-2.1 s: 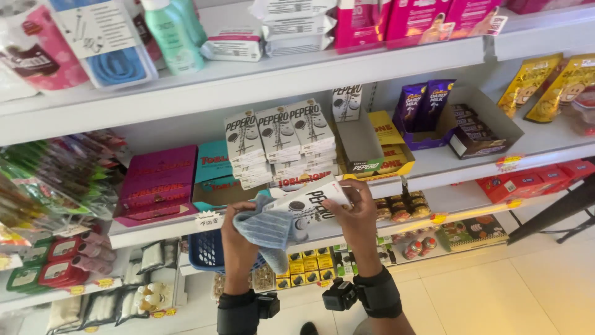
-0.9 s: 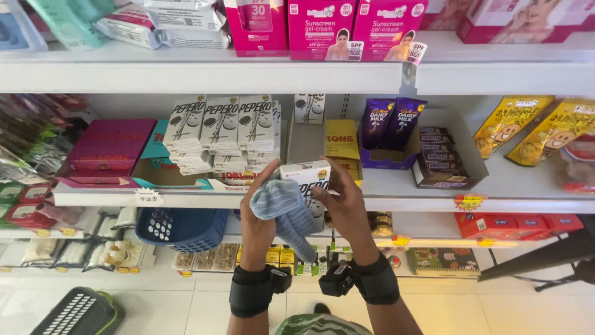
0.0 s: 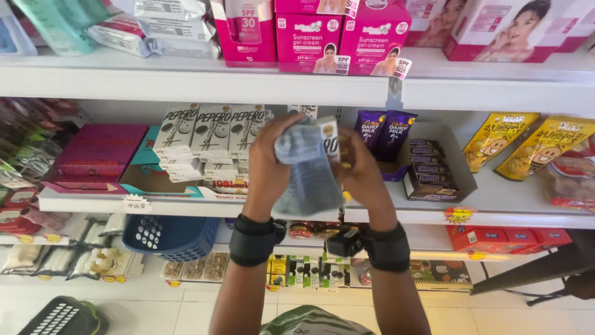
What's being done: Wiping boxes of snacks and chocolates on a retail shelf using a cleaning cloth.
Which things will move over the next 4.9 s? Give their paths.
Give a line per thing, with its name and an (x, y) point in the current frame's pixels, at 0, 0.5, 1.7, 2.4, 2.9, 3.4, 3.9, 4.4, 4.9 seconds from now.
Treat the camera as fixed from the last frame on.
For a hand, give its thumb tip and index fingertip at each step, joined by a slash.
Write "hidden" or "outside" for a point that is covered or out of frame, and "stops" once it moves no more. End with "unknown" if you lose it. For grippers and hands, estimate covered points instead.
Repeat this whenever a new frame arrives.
blue striped cloth: (307, 172) (289, 166) (298, 184) (293, 182) (232, 200) (182, 212) (152, 196) (185, 196) (192, 197)
white Pepero box: (324, 149) (317, 123) (306, 124) (292, 117) stops
white Pepero box: (245, 128) (245, 128) (245, 128) (245, 128) (245, 128) (245, 128) (245, 128) (245, 136) (265, 143)
left hand: (294, 147)/(302, 116) (278, 113)/(273, 98) (302, 166)/(303, 160) (288, 186)/(291, 162) (235, 195)/(198, 182) (174, 200)/(173, 191) (135, 193)/(152, 177) (158, 190)/(173, 178) (159, 185)/(183, 178)
right hand: (331, 165)/(334, 128) (328, 108)/(337, 88) (314, 116)/(322, 98) (318, 147)/(326, 125) (257, 194)/(252, 171) (176, 224)/(173, 203) (223, 167)/(242, 144) (244, 166)/(252, 152) (264, 175)/(275, 173)

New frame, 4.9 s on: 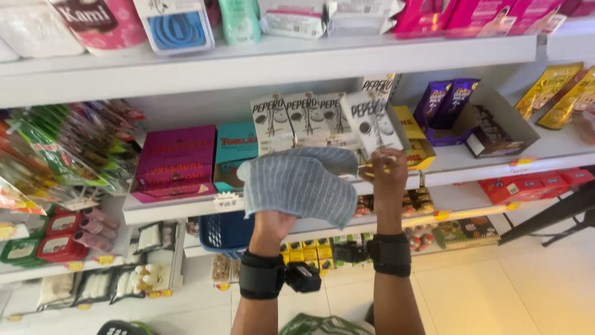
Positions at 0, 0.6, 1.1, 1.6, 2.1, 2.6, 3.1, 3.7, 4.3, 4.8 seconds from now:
blue striped cloth: (299, 186) (320, 201) (313, 215) (278, 186) (294, 190) (294, 191) (276, 193) (309, 216) (392, 219) (419, 223)
white Pepero box: (371, 124) (308, 157) (310, 169) (314, 189) (330, 200) (327, 199) (314, 188) (333, 175) (425, 197) (459, 188)
left hand: (267, 178)/(286, 169) (314, 183)/(312, 170) (305, 192)/(303, 179) (283, 187)/(276, 171) (294, 191)/(294, 171) (293, 189)/(294, 172) (285, 201)/(272, 177) (322, 208)/(309, 180) (411, 205)/(382, 173) (430, 226)/(409, 188)
right hand: (374, 154)/(381, 151) (336, 196)/(347, 186) (332, 187)/(341, 156) (327, 210)/(325, 169) (336, 219)/(331, 176) (329, 223)/(326, 181) (328, 204)/(328, 165) (339, 193)/(353, 144) (405, 195)/(396, 177) (433, 179)/(426, 157)

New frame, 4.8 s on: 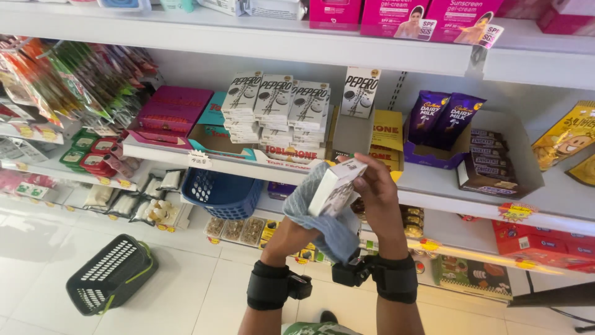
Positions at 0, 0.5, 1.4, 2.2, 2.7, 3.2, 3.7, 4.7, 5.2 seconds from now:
blue striped cloth: (321, 219) (297, 206) (319, 133) (340, 132) (339, 142) (335, 146) (323, 153) (238, 151) (246, 166)
white Pepero box: (337, 188) (316, 150) (356, 95) (356, 89) (358, 96) (350, 96) stops
left hand: (331, 225)/(323, 182) (304, 180)/(303, 166) (325, 106)/(329, 98) (352, 125)/(350, 113) (348, 131)/(345, 121) (340, 149)/(332, 145) (331, 162)/(328, 147) (228, 150)/(239, 141) (239, 155)/(239, 156)
right hand: (353, 180)/(356, 155) (325, 174)/(335, 145) (379, 99)/(393, 85) (369, 86)/(378, 82) (372, 88)/(381, 81) (373, 97)/(381, 93) (351, 142)/(355, 126) (303, 147)/(312, 129) (291, 147)/(305, 121)

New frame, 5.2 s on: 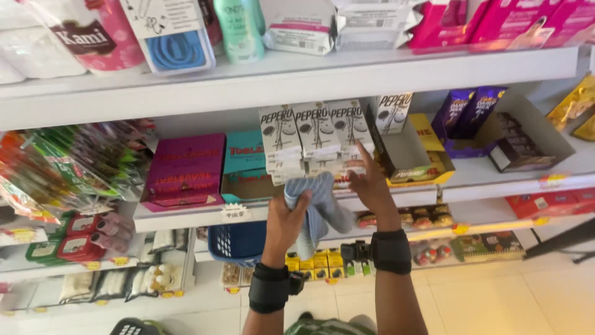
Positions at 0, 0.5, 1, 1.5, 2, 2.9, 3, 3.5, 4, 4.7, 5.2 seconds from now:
blue striped cloth: (316, 209) (313, 205) (365, 211) (346, 206) (427, 237) (340, 246) (332, 232) (321, 238) (314, 245) (325, 240) (318, 258)
white Pepero box: (351, 126) (355, 133) (423, 154) (463, 187) (435, 207) (359, 220) (349, 212) (343, 205) (349, 198) (343, 199) (331, 216)
left hand: (306, 200)/(302, 200) (302, 202)/(300, 199) (338, 208)/(331, 192) (358, 227)/(348, 207) (433, 230)/(404, 199) (347, 240)/(330, 214) (335, 226)/(317, 220) (327, 234)/(314, 217) (298, 215)/(298, 220) (332, 225)/(326, 195) (316, 245)/(307, 228)
right hand: (348, 178)/(357, 148) (353, 175)/(360, 148) (450, 172)/(457, 165) (499, 186)/(497, 172) (438, 213)/(428, 193) (363, 220)/(357, 206) (355, 227)/(348, 213) (352, 215)/(352, 200) (374, 194)/(380, 182) (340, 208)/(336, 183) (342, 214)/(342, 193)

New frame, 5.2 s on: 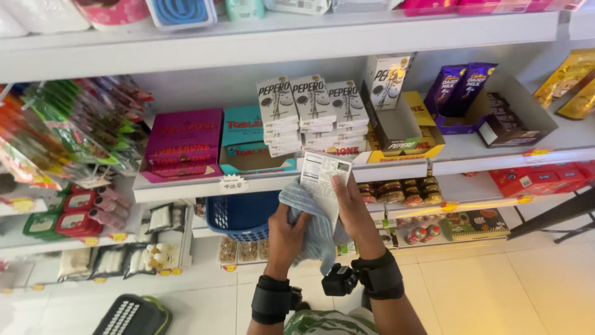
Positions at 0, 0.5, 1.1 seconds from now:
blue striped cloth: (311, 223) (293, 211) (332, 227)
white Pepero box: (324, 183) (320, 185) (343, 184)
left hand: (310, 211)/(301, 195) (303, 226)/(291, 204) (329, 234)/(313, 204)
right hand: (335, 180)/(335, 162) (321, 195)/(338, 165) (354, 199)/(347, 180)

